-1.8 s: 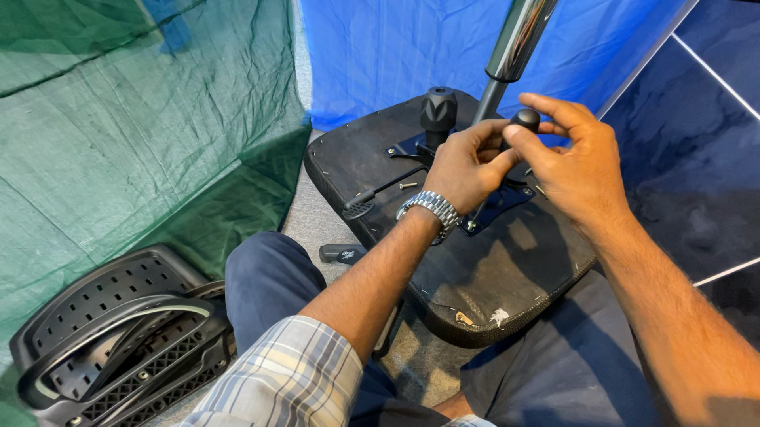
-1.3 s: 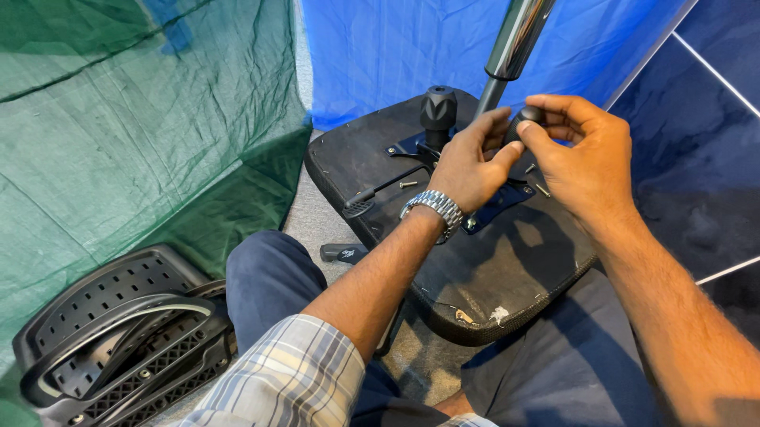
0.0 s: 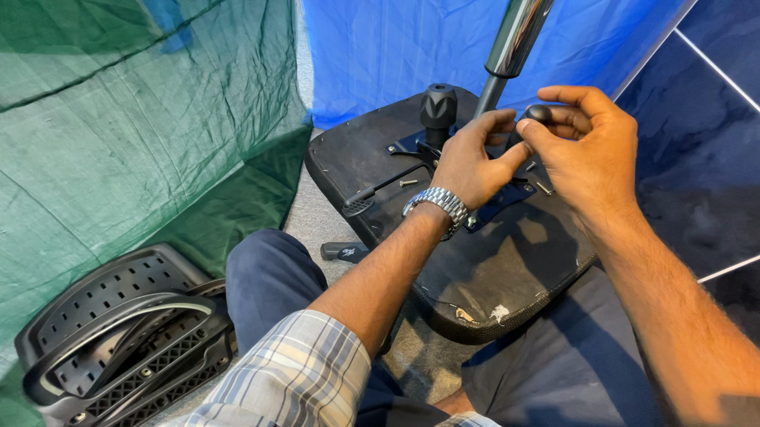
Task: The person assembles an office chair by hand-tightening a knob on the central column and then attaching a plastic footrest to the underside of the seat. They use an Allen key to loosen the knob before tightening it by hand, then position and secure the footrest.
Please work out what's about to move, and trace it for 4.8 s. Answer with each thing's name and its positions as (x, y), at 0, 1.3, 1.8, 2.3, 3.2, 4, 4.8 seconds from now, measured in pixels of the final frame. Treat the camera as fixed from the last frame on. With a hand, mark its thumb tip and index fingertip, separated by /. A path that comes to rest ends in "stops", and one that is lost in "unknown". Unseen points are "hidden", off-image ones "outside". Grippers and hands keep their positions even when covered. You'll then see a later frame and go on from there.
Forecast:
black-handled screwdriver: (522, 133) (518, 137) (523, 139) (516, 132) (512, 148) (511, 147) (514, 155)
left hand: (533, 145)/(515, 109) (529, 150)/(512, 116) (534, 152)/(515, 130) (508, 125)/(507, 94) (510, 177)/(504, 159) (509, 180)/(497, 162) (516, 190)/(500, 160)
right hand: (525, 124)/(540, 97) (518, 123)/(533, 101) (514, 127)/(548, 100) (523, 124)/(527, 96) (506, 127)/(515, 93) (501, 133)/(546, 82) (517, 130)/(533, 95)

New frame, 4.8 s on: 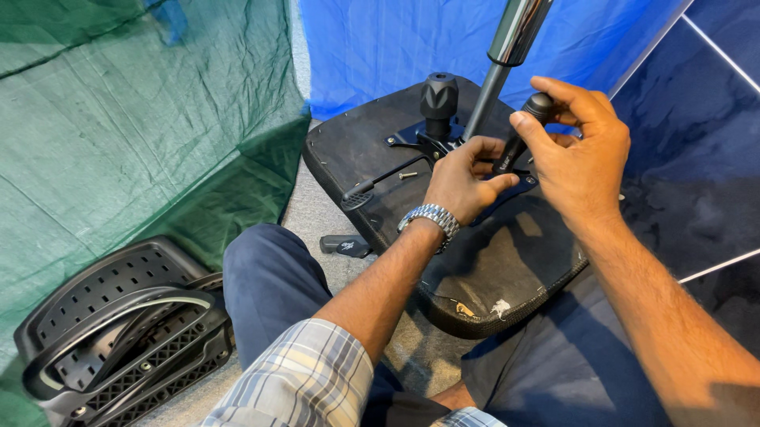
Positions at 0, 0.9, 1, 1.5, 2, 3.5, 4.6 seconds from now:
black-handled screwdriver: (515, 144) (518, 147) (513, 155) (511, 154) (533, 155) (561, 169) (530, 162)
left hand: (516, 180)/(501, 149) (516, 183)/(504, 164) (508, 185)/(495, 168) (505, 182)/(496, 166) (456, 225)/(458, 192) (483, 220)/(481, 204) (396, 186)/(389, 186)
right hand: (519, 118)/(536, 80) (522, 125)/(534, 99) (518, 117)/(529, 92) (501, 166)/(515, 130) (528, 159)/(550, 125) (552, 171)/(578, 149) (524, 164)/(539, 139)

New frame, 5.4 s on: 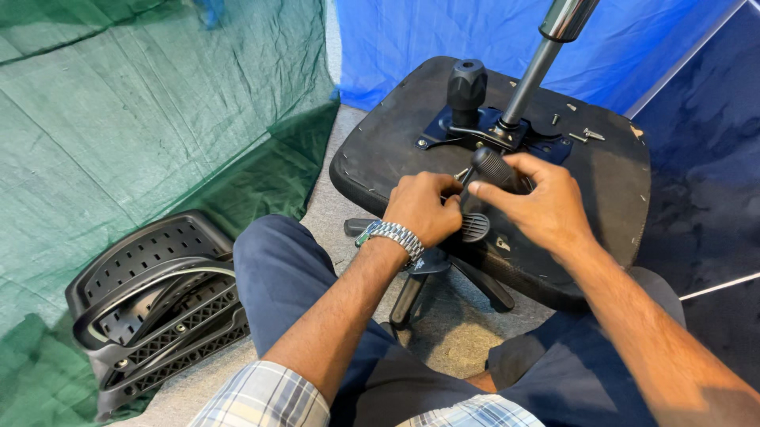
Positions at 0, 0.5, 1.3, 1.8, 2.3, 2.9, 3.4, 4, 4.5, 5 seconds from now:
black-handled screwdriver: (489, 173) (512, 205) (538, 214) (595, 181) (559, 169) (541, 175) (566, 154) (568, 158) (580, 158) (587, 161)
black office chair seat with metal mechanism and gas cylinder: (494, 166) (496, 167) (497, 163) (496, 165) (497, 164) (492, 166) (488, 170) (480, 173) (484, 175) (477, 172)
left hand: (456, 199)/(459, 187) (373, 157)/(347, 139) (392, 196)/(349, 172) (417, 231)/(377, 192) (454, 263)/(405, 222) (450, 297)/(432, 246) (446, 291)/(467, 237) (474, 319)/(510, 239) (476, 296)/(519, 239) (494, 308)/(520, 240)
right hand: (477, 191)/(487, 177) (503, 226)/(509, 206) (531, 233)/(539, 210) (576, 200)/(595, 183) (542, 179)/(552, 169) (533, 192)/(533, 181) (556, 148)/(574, 124) (567, 154)/(599, 130) (576, 152)/(612, 128) (588, 158)/(660, 98)

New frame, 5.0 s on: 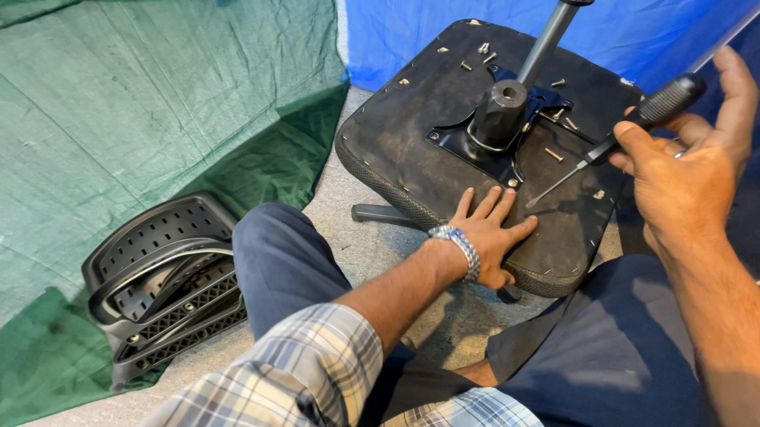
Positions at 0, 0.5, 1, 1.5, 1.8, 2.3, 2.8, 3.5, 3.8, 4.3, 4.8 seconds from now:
black-handled screwdriver: (620, 135) (621, 140) (619, 134) (619, 120) (597, 112) (601, 109) (600, 106) (605, 92) (604, 89) stops
left hand: (504, 287)/(537, 219) (512, 281)/(539, 225) (528, 285)/(547, 227) (547, 168)/(544, 137) (591, 129)/(592, 96) (591, 127)/(590, 98) (591, 128)/(592, 100) (599, 116)/(601, 78) (604, 118)/(598, 85) (613, 110)/(609, 65) (610, 105)/(607, 69)
right hand: (622, 132)/(712, 65) (628, 131)/(690, 81) (632, 117)/(689, 65) (623, 113)/(676, 54) (600, 120)/(635, 61) (601, 117)/(629, 59) (598, 115)/(625, 57) (607, 92)/(619, 59) (604, 93)/(619, 52) (603, 84)/(618, 46) (603, 86)/(659, 22)

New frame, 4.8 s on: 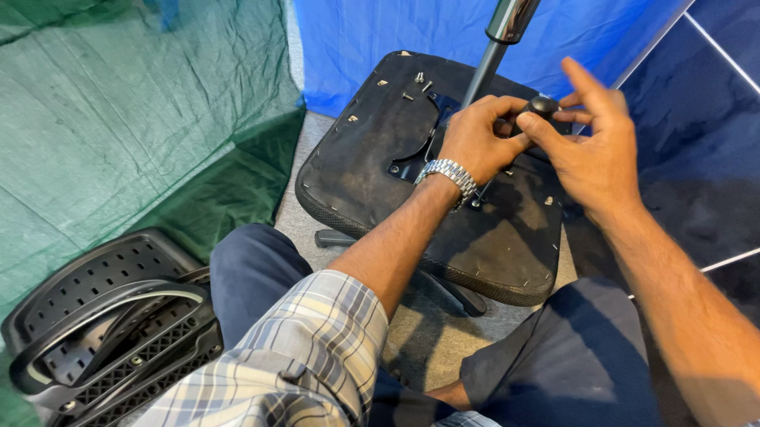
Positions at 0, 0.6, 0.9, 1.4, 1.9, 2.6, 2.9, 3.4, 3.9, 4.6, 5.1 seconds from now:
left hand: (536, 135)/(530, 105) (526, 136)/(521, 103) (533, 137)/(519, 115) (529, 139)/(538, 97) (536, 138)/(519, 115) (537, 142)/(515, 120) (531, 131)/(533, 90) (536, 143)/(519, 123) (533, 134)/(530, 106) (535, 143)/(536, 110) (539, 149)/(528, 108)
right hand: (526, 121)/(562, 68) (530, 116)/(531, 95) (525, 107)/(558, 67) (526, 120)/(532, 101) (522, 110)/(543, 90) (520, 106)/(553, 81) (530, 106)/(539, 87) (527, 108)/(551, 94) (530, 122)/(535, 92) (538, 122)/(540, 105) (524, 119)/(539, 104)

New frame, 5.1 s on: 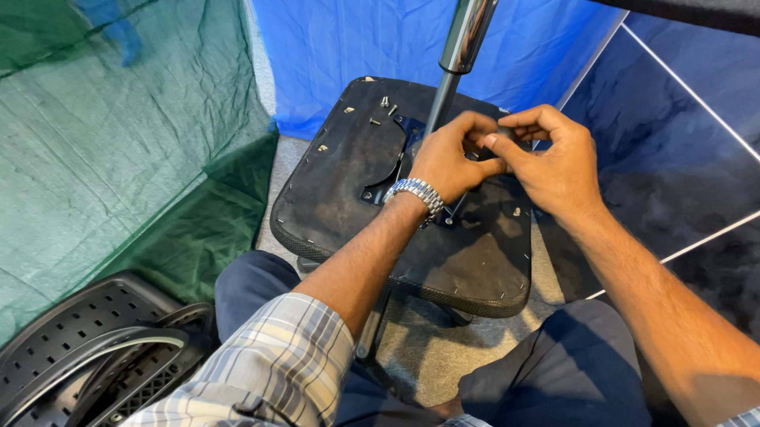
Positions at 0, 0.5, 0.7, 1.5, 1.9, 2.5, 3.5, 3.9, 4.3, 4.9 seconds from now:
left hand: (508, 165)/(493, 127) (496, 161)/(480, 113) (501, 162)/(484, 116) (505, 161)/(487, 137) (500, 158)/(494, 114) (506, 165)/(485, 139) (501, 153)/(484, 114) (496, 152)/(492, 125) (496, 155)/(489, 118) (506, 164)/(480, 141)
right hand: (489, 139)/(502, 124) (496, 139)/(494, 109) (487, 136)/(510, 113) (495, 140)/(514, 111) (500, 139)/(500, 121) (491, 133)/(502, 119) (497, 126)/(508, 114) (498, 131)/(501, 109) (495, 132)/(504, 113) (492, 127)/(512, 116)

